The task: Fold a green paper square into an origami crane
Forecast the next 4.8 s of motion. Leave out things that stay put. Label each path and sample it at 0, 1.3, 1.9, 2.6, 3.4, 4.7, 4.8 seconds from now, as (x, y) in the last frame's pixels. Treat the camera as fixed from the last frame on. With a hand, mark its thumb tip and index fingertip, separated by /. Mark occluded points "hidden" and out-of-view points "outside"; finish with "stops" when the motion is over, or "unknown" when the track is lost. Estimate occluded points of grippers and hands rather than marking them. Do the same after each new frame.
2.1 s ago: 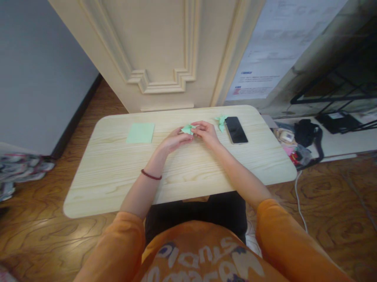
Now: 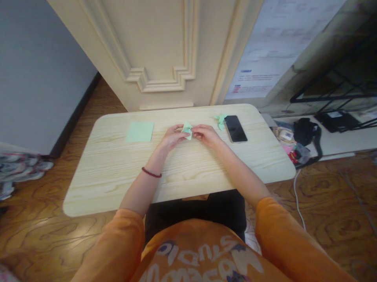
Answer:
partly folded green origami paper: (187, 130) (187, 129) (180, 124) (186, 127) (184, 129) (187, 130) (187, 130)
left hand: (190, 135)/(186, 127) (188, 130)/(184, 124) (183, 124)/(177, 121) (188, 128)/(181, 122) (186, 128)/(180, 119) (193, 134)/(191, 134) (194, 132)/(191, 132)

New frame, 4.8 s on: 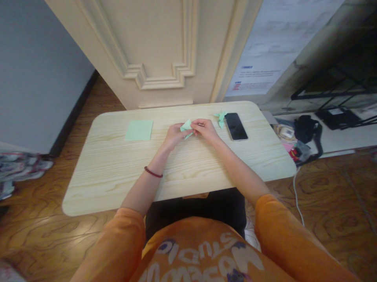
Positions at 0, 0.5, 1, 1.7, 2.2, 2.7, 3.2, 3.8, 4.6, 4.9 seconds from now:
partly folded green origami paper: (187, 128) (188, 131) (190, 132) (190, 133) (192, 135) (190, 133) (189, 132) (188, 130) (186, 127) (186, 127)
left hand: (194, 130)/(191, 130) (195, 132)/(192, 132) (197, 131)/(192, 133) (196, 132)/(192, 134) (198, 136)/(194, 137) (197, 133)/(193, 134) (195, 132)/(191, 133) (195, 130)/(190, 130) (192, 124)/(186, 126) (192, 124)/(186, 127)

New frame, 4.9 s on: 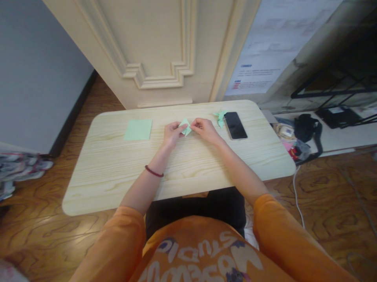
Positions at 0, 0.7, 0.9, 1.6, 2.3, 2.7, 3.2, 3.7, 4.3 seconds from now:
partly folded green origami paper: (185, 127) (185, 126) (184, 125) (188, 127) (189, 129) (190, 124) (185, 119) (184, 120) (187, 122)
left hand: (191, 123)/(185, 126) (189, 124)/(184, 125) (188, 123)/(185, 124) (189, 124)/(188, 122) (187, 120)/(186, 124) (188, 122)/(186, 119) (191, 122)/(185, 113) (190, 123)/(186, 112) unknown
right hand: (190, 127)/(192, 129) (191, 128)/(190, 129) (189, 129)/(190, 127) (191, 126)/(193, 127) (189, 126)/(193, 127) (191, 122)/(195, 123) (186, 125)/(191, 124) (189, 123)/(191, 121) (193, 118)/(194, 120)

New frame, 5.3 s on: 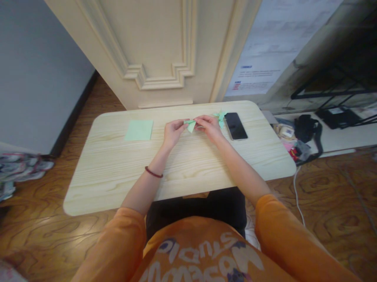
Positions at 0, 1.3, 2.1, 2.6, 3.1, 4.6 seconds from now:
right hand: (194, 119)/(196, 121) (194, 126)/(196, 126) (189, 124)/(191, 127) (191, 122)/(193, 122) (190, 126)/(193, 124) (188, 131)/(191, 128)

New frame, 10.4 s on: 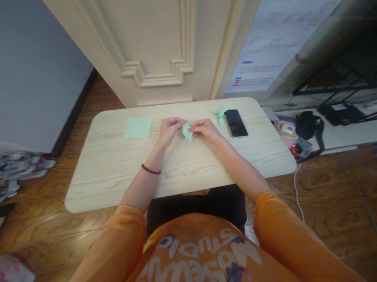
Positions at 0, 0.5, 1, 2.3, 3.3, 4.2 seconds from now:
partly folded green origami paper: (187, 132) (188, 132) (188, 131) (187, 128) stops
left hand: (188, 121)/(186, 122) (191, 123)/(186, 123) (192, 126)/(189, 119) (192, 129)/(186, 126) (190, 123)/(185, 119) (191, 124)/(187, 120)
right hand: (188, 130)/(191, 130) (188, 130)/(191, 129) (188, 130)/(191, 129) (187, 127)/(192, 130) (188, 125)/(190, 127) (189, 123)/(193, 126)

